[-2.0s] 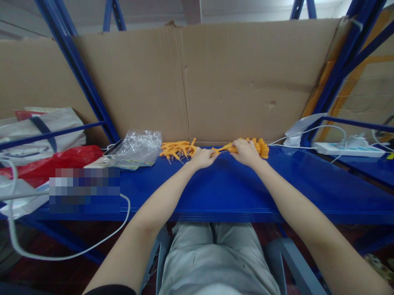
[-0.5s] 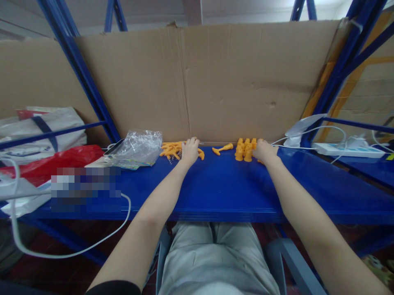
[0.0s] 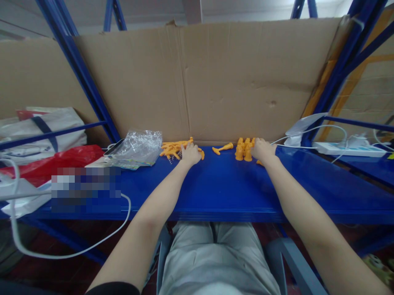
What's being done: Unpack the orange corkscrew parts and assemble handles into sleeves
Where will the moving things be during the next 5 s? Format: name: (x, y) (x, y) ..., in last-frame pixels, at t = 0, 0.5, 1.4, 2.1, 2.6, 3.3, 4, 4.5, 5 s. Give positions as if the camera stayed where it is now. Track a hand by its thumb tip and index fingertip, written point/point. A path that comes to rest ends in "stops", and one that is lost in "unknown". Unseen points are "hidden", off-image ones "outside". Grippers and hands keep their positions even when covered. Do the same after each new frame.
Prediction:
orange corkscrew sleeve: (228, 146) (228, 146) (228, 146) (230, 148) (222, 158) (218, 154) stops
orange T-shaped corkscrew handle: (217, 151) (217, 151) (217, 151) (217, 153) (214, 157) (211, 155) (209, 153) stops
left hand: (197, 152)/(199, 148) (199, 155)/(201, 151) (205, 157)/(210, 155) (206, 158)/(211, 157) (207, 159)/(212, 156) (211, 157)/(211, 154) (209, 154)/(208, 154) stops
right hand: (254, 148)/(254, 143) (249, 145)/(249, 143) (214, 151)/(215, 143) (214, 154)/(214, 150) (221, 153)/(216, 154) (215, 155)/(212, 156) (212, 154)/(213, 152) stops

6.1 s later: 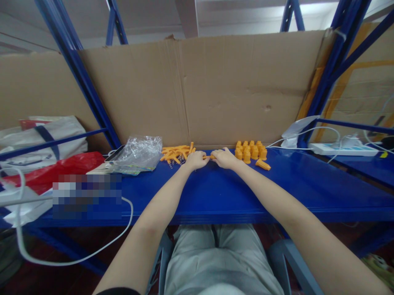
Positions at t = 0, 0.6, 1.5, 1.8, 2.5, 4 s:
orange corkscrew sleeve: (215, 157) (217, 155) (217, 153) (227, 137) (259, 157) (262, 157)
orange T-shaped corkscrew handle: (205, 157) (207, 157) (207, 156) (205, 152) (205, 154) (196, 155)
left hand: (209, 158)/(205, 161) (211, 157)/(207, 160) (212, 155)/(208, 160) (210, 149)/(207, 157) (208, 155)/(206, 156) (191, 153)/(193, 148)
right hand: (213, 158)/(212, 157) (215, 157)/(214, 153) (218, 152)/(214, 151) (229, 138)/(223, 134) (257, 152)/(261, 153) (263, 157)/(262, 156)

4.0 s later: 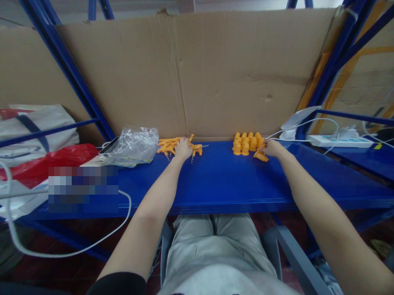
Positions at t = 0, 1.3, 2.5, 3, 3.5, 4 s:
orange corkscrew sleeve: (261, 157) (254, 150) (254, 153) (236, 150) (223, 148) (225, 147)
orange T-shaped corkscrew handle: (193, 147) (197, 148) (198, 144) (200, 144) (204, 148) (204, 149)
left hand: (189, 145)/(190, 140) (193, 144)/(193, 139) (199, 146)/(201, 145) (199, 145)/(204, 141) (205, 150)/(211, 148) (204, 150)/(209, 148)
right hand: (261, 149)/(260, 148) (250, 152)/(248, 144) (250, 154)/(252, 151) (237, 153)/(236, 150) (224, 151)/(222, 148) (225, 151)/(223, 147)

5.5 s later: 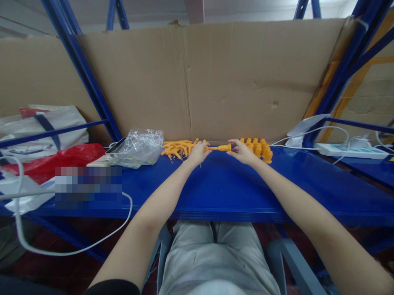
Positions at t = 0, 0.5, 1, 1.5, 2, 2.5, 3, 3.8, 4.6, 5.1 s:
left hand: (209, 150)/(210, 146) (210, 152)/(209, 150) (210, 152)/(210, 149) (212, 151)/(211, 149) (212, 150)/(210, 148) (212, 149)/(210, 148) (214, 150)/(209, 149) (218, 151)/(213, 151) stops
right hand: (226, 152)/(225, 142) (223, 148)/(227, 149) (224, 151)/(226, 148) (225, 146)/(228, 151) (228, 142)/(229, 153) (226, 147)/(228, 150) (226, 145)/(228, 149) (229, 143)/(231, 148) (231, 139)/(233, 147) (231, 139)/(235, 150)

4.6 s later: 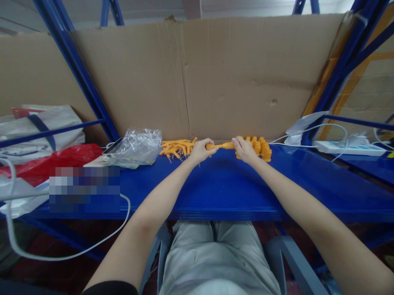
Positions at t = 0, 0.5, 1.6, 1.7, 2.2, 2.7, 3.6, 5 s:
orange corkscrew sleeve: (228, 145) (229, 148) (223, 154) (223, 154) (228, 136) (230, 138) stops
orange T-shaped corkscrew handle: (211, 147) (212, 148) (213, 151) (213, 151) (230, 123) (232, 126) (234, 130) (234, 129)
left hand: (218, 148)/(214, 148) (217, 149)/(214, 148) (214, 154)/(214, 151) (214, 153)/(216, 149) (204, 147)/(207, 140) (203, 148)/(206, 144) (205, 149)/(208, 147) (204, 148)/(206, 150)
right hand: (230, 137)/(232, 145) (230, 138)/(234, 148) (218, 156)/(217, 155) (219, 155)/(217, 155) (228, 132)/(229, 133) unknown

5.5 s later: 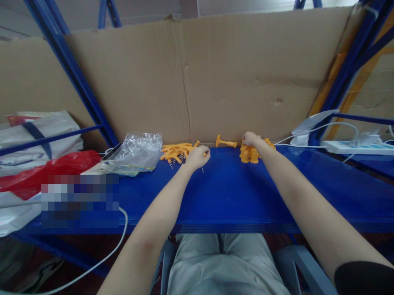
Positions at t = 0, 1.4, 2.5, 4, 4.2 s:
orange T-shaped corkscrew handle: (219, 141) (221, 144) (236, 130) stops
right hand: (244, 144)/(241, 141) (228, 145)/(227, 142) (234, 136)/(237, 135) unknown

